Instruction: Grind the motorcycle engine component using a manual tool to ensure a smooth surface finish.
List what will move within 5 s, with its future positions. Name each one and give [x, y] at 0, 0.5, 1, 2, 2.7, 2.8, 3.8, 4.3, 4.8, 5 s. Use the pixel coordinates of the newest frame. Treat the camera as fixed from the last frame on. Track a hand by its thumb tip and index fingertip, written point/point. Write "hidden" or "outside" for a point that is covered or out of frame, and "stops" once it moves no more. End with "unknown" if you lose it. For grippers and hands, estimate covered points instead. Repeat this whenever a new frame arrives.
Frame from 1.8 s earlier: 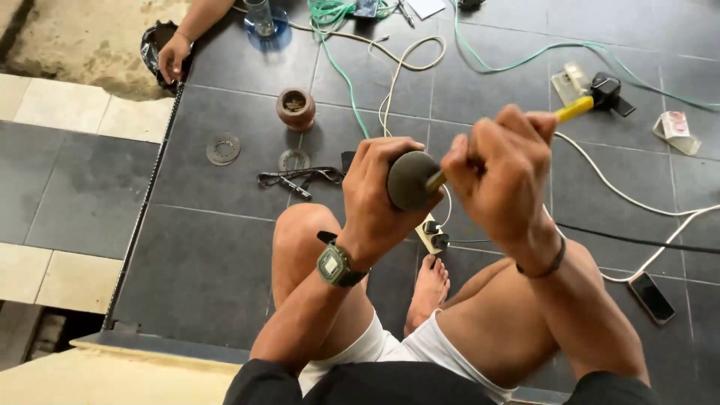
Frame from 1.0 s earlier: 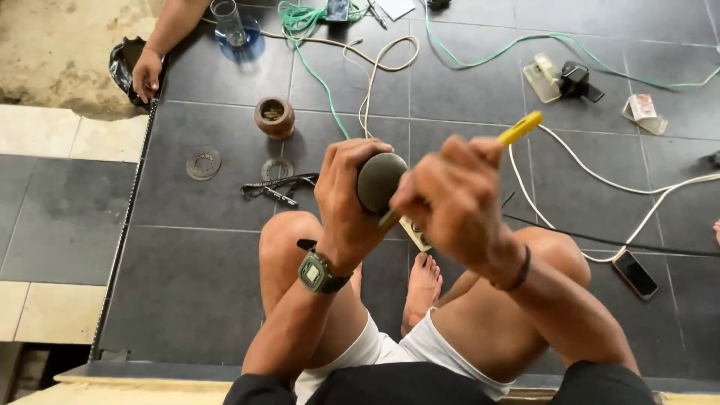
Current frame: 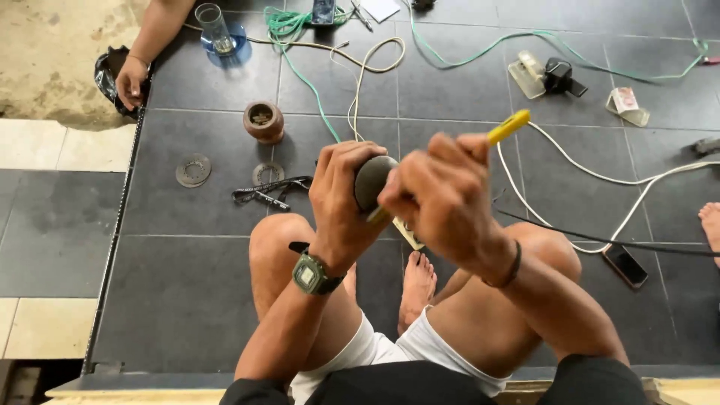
gray metal piston: [375, 183] [380, 186] [384, 188] [379, 187] [375, 187] [378, 188] [374, 178] [375, 179] [358, 183] [377, 183]
yellow-handled wire brush: [449, 166] [452, 165] [458, 164] [456, 164] [452, 175] [471, 145] [552, 112] [694, 254] [657, 345] [642, 381]
left hand: [401, 180]/[379, 155] [403, 179]/[387, 159] [404, 177]/[395, 162] [402, 175]/[387, 158] [394, 181]/[381, 157] [402, 182]/[382, 159] [415, 183]/[384, 153] [389, 170]/[394, 158] [337, 160]/[372, 160] [365, 161]/[388, 157]
right hand: [389, 167]/[405, 196] [397, 160]/[421, 194] [400, 159]/[423, 195] [409, 158]/[432, 192] [399, 174]/[422, 209] [423, 137]/[447, 172] [513, 78]/[542, 121] [712, 237]/[696, 240] unknown

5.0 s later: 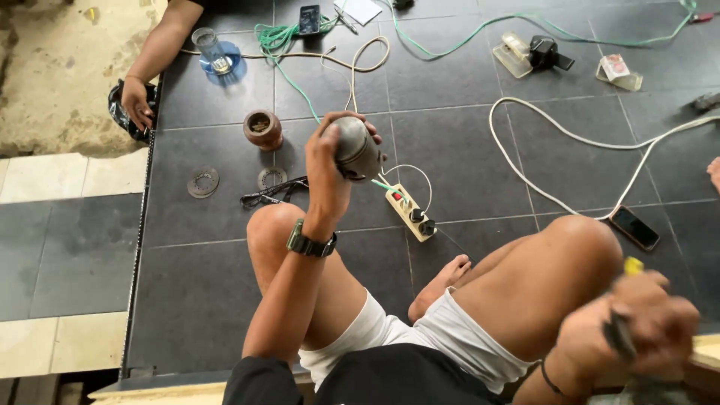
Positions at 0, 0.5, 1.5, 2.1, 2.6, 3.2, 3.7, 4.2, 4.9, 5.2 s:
gray metal piston: [356, 149] [400, 158] [369, 154] [386, 176] [395, 190] [400, 189] [400, 191] [394, 187] stops
yellow-handled wire brush: [624, 306] [524, 167] [424, 94] [432, 142] [448, 149] [456, 152] [459, 155] [453, 159] [457, 166] [456, 160]
left hand: [342, 129]/[363, 125] [441, 181]/[416, 125] [387, 174]/[373, 134] [411, 189]/[400, 157] [420, 199]/[409, 165] [417, 198]/[412, 172] [413, 199]/[410, 171] [414, 191]/[405, 170] [419, 206]/[407, 168] [415, 201]/[410, 171]
right hand: [670, 332]/[641, 323] [489, 147]/[508, 187] [380, 118]/[389, 135] [386, 146]/[398, 164] [409, 147]/[434, 166] [416, 159]/[442, 182] [418, 161]/[446, 185] [414, 164]/[442, 188] [419, 157]/[441, 186] [420, 162]/[448, 187]

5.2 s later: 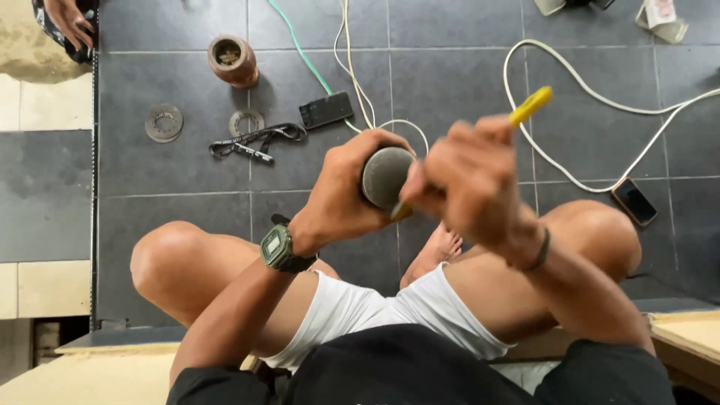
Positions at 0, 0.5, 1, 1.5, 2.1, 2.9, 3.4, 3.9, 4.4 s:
gray metal piston: [387, 178] [385, 176] [389, 179] [387, 183] [400, 183] [402, 186] [396, 187] [398, 191] [391, 189]
yellow-handled wire brush: [472, 153] [459, 161] [462, 156] [456, 155] [494, 114] [497, 115] [490, 119] [496, 125] [496, 125]
left hand: [412, 195]/[409, 157] [407, 202]/[407, 158] [414, 205]/[415, 161] [419, 211]/[413, 166] [415, 213]/[416, 160] [415, 215]/[413, 163] [415, 212]/[410, 163] [414, 221]/[412, 165] [410, 214]/[404, 163]
right hand: [423, 151]/[458, 187] [408, 154]/[443, 190] [408, 152]/[420, 185] [393, 154]/[412, 181] [423, 131]/[441, 163] [425, 128]/[448, 165] [423, 131]/[447, 172] [429, 132]/[462, 172] [427, 136]/[462, 173]

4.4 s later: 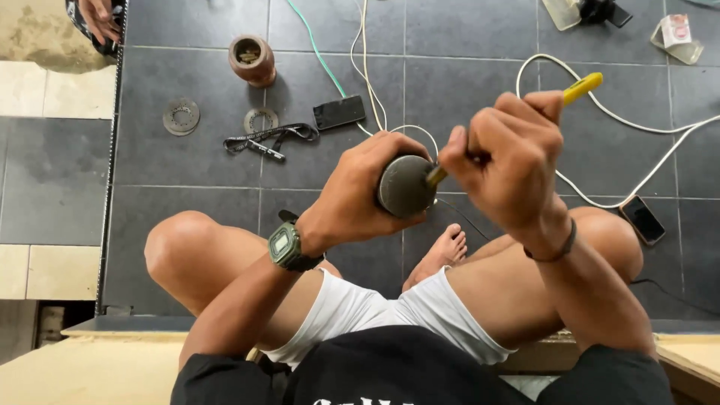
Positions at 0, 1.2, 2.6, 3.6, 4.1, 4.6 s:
gray metal piston: [406, 187] [409, 190] [403, 190] [400, 191] [399, 197] [407, 203]
yellow-handled wire brush: [514, 129] [516, 131] [489, 174] [510, 163] [517, 157] [524, 152]
left hand: [423, 213]/[421, 162] [425, 220]/[426, 166] [426, 209]/[425, 162] [426, 218]/[432, 174] [426, 216]/[426, 172] [427, 215]/[427, 178]
right hand: [446, 137]/[478, 175] [446, 135]/[478, 180] [443, 158]/[475, 197] [439, 163]/[448, 190] [461, 153]/[464, 180] [457, 150]/[470, 173]

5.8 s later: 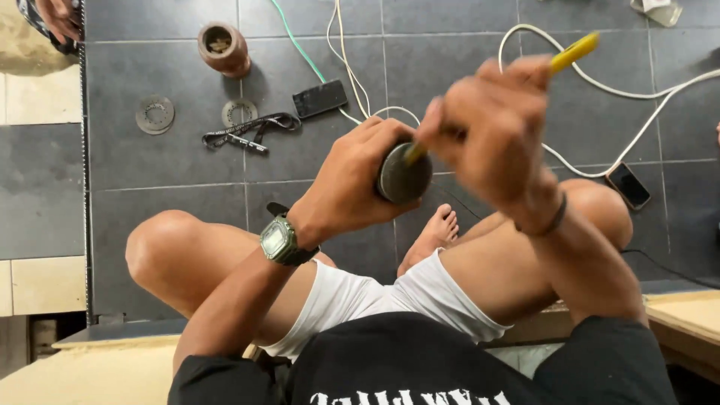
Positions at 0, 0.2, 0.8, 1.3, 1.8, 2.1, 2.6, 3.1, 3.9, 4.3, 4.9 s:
gray metal piston: [404, 173] [393, 174] [397, 172] [395, 176] [386, 165] [368, 145] [338, 138] [370, 175] [367, 180] [364, 170] [393, 167]
yellow-handled wire brush: [502, 98] [468, 137] [495, 112] [506, 108] [522, 92] [559, 85] [552, 110] [502, 148] [469, 150] [441, 118] [471, 109]
left hand: [417, 205]/[414, 153] [407, 194]/[416, 158] [414, 199]/[412, 144] [413, 203]/[412, 145] [418, 197]/[405, 139] [408, 168]/[384, 124] [367, 141]/[358, 125] [365, 169]/[378, 148] [399, 183]/[356, 155] [392, 165]/[364, 140] [417, 168]/[392, 139]
right hand: [426, 116]/[453, 153] [408, 136]/[439, 177] [428, 120]/[461, 156] [444, 113]/[474, 158] [445, 99]/[475, 147] [495, 68]/[534, 107] [505, 97]/[523, 110] [461, 149]/[464, 148] [415, 168]/[432, 163] [370, 159]/[408, 144] [386, 152]/[427, 136]

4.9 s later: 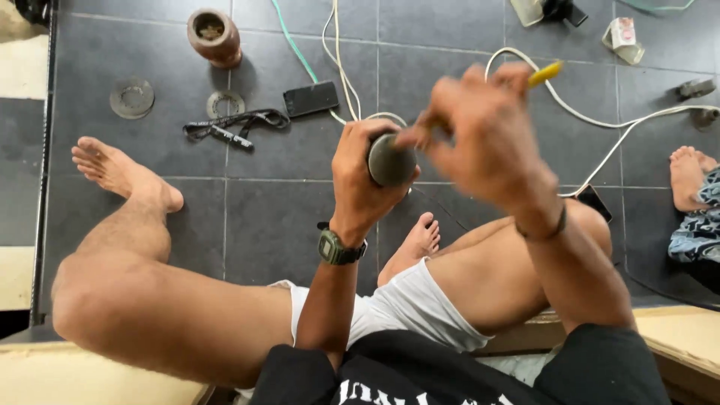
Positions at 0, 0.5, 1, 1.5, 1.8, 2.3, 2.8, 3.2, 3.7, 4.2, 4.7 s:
yellow-handled wire brush: [476, 107] [478, 114] [476, 119] [462, 129] [476, 115] [472, 112] [439, 137] [450, 127] [436, 138] [436, 138] [446, 136]
left hand: [416, 162]/[393, 130] [419, 156]/[397, 130] [417, 161]/[405, 137] [427, 165]/[412, 136] [430, 161]/[411, 115] [431, 166]/[415, 136] [418, 160]/[406, 136] [411, 159]/[408, 136] [420, 156]/[407, 135] [408, 153]/[400, 132] [417, 158]/[403, 132]
right hand: [387, 144]/[429, 131] [398, 148]/[441, 138] [392, 155]/[430, 149] [406, 138]/[424, 136] [420, 123]/[420, 97] [418, 124]/[472, 125] [392, 153]/[438, 139] [394, 153]/[436, 143] [387, 167]/[425, 145] [383, 165]/[424, 146] [394, 166]/[431, 143]

